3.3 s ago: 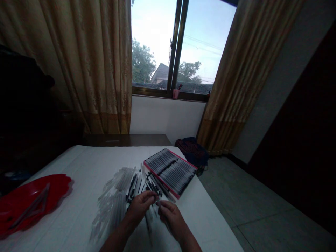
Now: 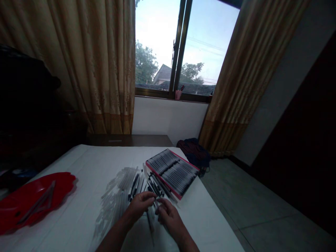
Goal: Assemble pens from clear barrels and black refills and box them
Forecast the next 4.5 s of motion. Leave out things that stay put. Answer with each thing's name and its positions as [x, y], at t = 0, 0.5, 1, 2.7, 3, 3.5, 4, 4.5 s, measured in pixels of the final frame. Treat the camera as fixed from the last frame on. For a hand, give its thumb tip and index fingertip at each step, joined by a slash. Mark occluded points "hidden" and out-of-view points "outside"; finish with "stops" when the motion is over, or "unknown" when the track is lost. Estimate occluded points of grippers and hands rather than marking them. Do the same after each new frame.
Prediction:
clear pen with black refill: [158, 202] [157, 204] [158, 203] hidden [165, 196] [162, 203] [161, 201] [159, 201]
clear pen cap: hidden hidden hidden hidden [101, 200] [129, 193] [149, 191] [150, 192]
left hand: [156, 199]/[157, 198] [155, 200]/[156, 198] [158, 197]/[159, 196] [97, 217]/[97, 218] [101, 206]/[103, 205] [129, 196]/[131, 191] [150, 192]/[154, 191] [150, 192]/[152, 192]
right hand: [158, 206]/[157, 204] [155, 210]/[158, 210] [160, 204]/[158, 213] unknown

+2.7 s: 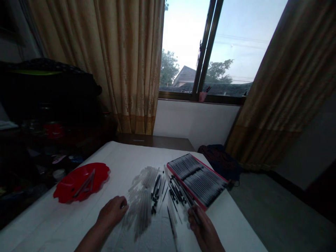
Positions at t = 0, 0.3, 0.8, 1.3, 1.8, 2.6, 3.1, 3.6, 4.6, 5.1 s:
clear pen with black refill: hidden [189, 202] [186, 209] [184, 207] [182, 206] [181, 208] [188, 205] [214, 180] [210, 179] hidden
clear pen cap: hidden [130, 192] [153, 191] [173, 193] [174, 194] [176, 200] hidden hidden hidden hidden
left hand: [125, 206]/[125, 208] [130, 197]/[130, 197] [154, 194]/[155, 190] [174, 195]/[177, 194] [174, 194]/[175, 194] [174, 199]/[175, 201] [162, 186]/[162, 179] [125, 183]/[125, 182] stops

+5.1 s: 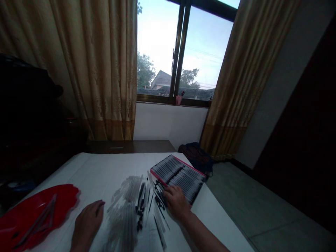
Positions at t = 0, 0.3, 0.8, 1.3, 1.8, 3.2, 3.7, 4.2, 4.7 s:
clear pen barrel: hidden hidden [149, 195] [163, 208] [181, 223] [188, 207] [186, 208] [186, 206] [187, 209]
black pen refill: hidden hidden hidden hidden hidden [163, 200] [174, 209] [176, 197] hidden
left hand: [101, 206]/[104, 204] [102, 206]/[104, 204] [101, 206]/[104, 204] [101, 207]/[104, 204] [101, 205]/[103, 203] [162, 203]/[163, 206] [169, 209]/[169, 212] [170, 194]/[171, 191] [167, 188]/[168, 183]
right hand: [167, 197]/[162, 193] [148, 202]/[144, 200] [147, 200]/[146, 201] [169, 204]/[167, 206] [183, 211]/[178, 208] [190, 206]/[183, 205] [190, 207]/[185, 204] [190, 207]/[187, 205] [186, 210]/[184, 209]

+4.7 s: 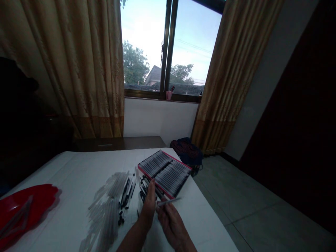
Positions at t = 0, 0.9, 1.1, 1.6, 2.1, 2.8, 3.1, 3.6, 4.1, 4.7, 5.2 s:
clear pen barrel: [168, 202] [171, 201] [170, 202] [165, 204] [164, 204] [163, 207] [162, 209] [157, 206] [154, 208] [150, 207] [149, 210]
left hand: [150, 183]/[153, 179] [149, 199]/[151, 200] [152, 207]/[154, 207] [151, 208]/[151, 204] [151, 210]/[151, 208] [147, 214]/[150, 211] [147, 219]/[149, 215] [145, 212]/[145, 211] [141, 209]/[141, 209] [135, 205]/[137, 205] [133, 209]/[134, 208]
right hand: [167, 203]/[165, 202] [168, 201]/[167, 201] [167, 202]/[164, 202] [161, 205]/[158, 205] [159, 207]/[156, 206] [155, 208]/[153, 214] [154, 210]/[155, 221] [157, 207]/[156, 206] [162, 204]/[161, 207] [163, 202]/[161, 212] [161, 204]/[159, 215]

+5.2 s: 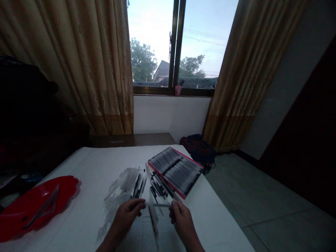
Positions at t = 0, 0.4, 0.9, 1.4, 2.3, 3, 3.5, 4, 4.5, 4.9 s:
clear pen barrel: [160, 205] [159, 205] [162, 205] [164, 208] [165, 204] [167, 202] [157, 207] [151, 214] [153, 210] [153, 211]
clear pen cap: hidden hidden hidden hidden hidden hidden [110, 214] [135, 203] [138, 201] [143, 203]
left hand: [144, 203]/[145, 202] [144, 204]/[146, 203] [148, 206]/[148, 205] [153, 211]/[153, 209] [140, 215]/[141, 206] [96, 236]/[96, 237] [113, 213]/[114, 210] [136, 205]/[138, 202] [138, 196]/[136, 195] [141, 197]/[143, 198]
right hand: [172, 201]/[170, 211] [171, 203]/[170, 209] [173, 203]/[172, 206] [177, 201]/[174, 207] [169, 196]/[165, 198] [167, 201]/[165, 199] [158, 209]/[156, 207] [152, 217]/[149, 216] [154, 214]/[150, 216] [153, 213]/[149, 217]

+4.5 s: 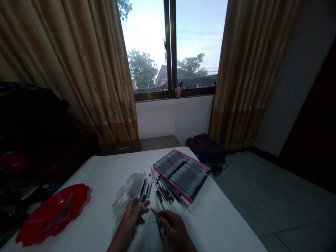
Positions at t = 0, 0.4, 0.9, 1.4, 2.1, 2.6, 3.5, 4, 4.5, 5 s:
clear pen barrel: [158, 216] [159, 216] [153, 221] [149, 223] [194, 171] [195, 167] hidden hidden hidden hidden
clear pen cap: [143, 206] [148, 208] [145, 218] [142, 222] hidden hidden hidden hidden hidden hidden
left hand: [142, 201]/[142, 200] [145, 202]/[148, 203] [147, 217]/[148, 216] [143, 221]/[144, 221] [104, 208]/[107, 203] [105, 211]/[108, 206] stops
right hand: [159, 219]/[156, 222] [158, 219]/[155, 222] [156, 227]/[154, 227] [153, 226]/[152, 233] [194, 172]/[192, 170] [195, 167]/[194, 167] [192, 169]/[192, 170] [172, 184]/[168, 180] [159, 215]/[160, 215] [162, 217]/[161, 218]

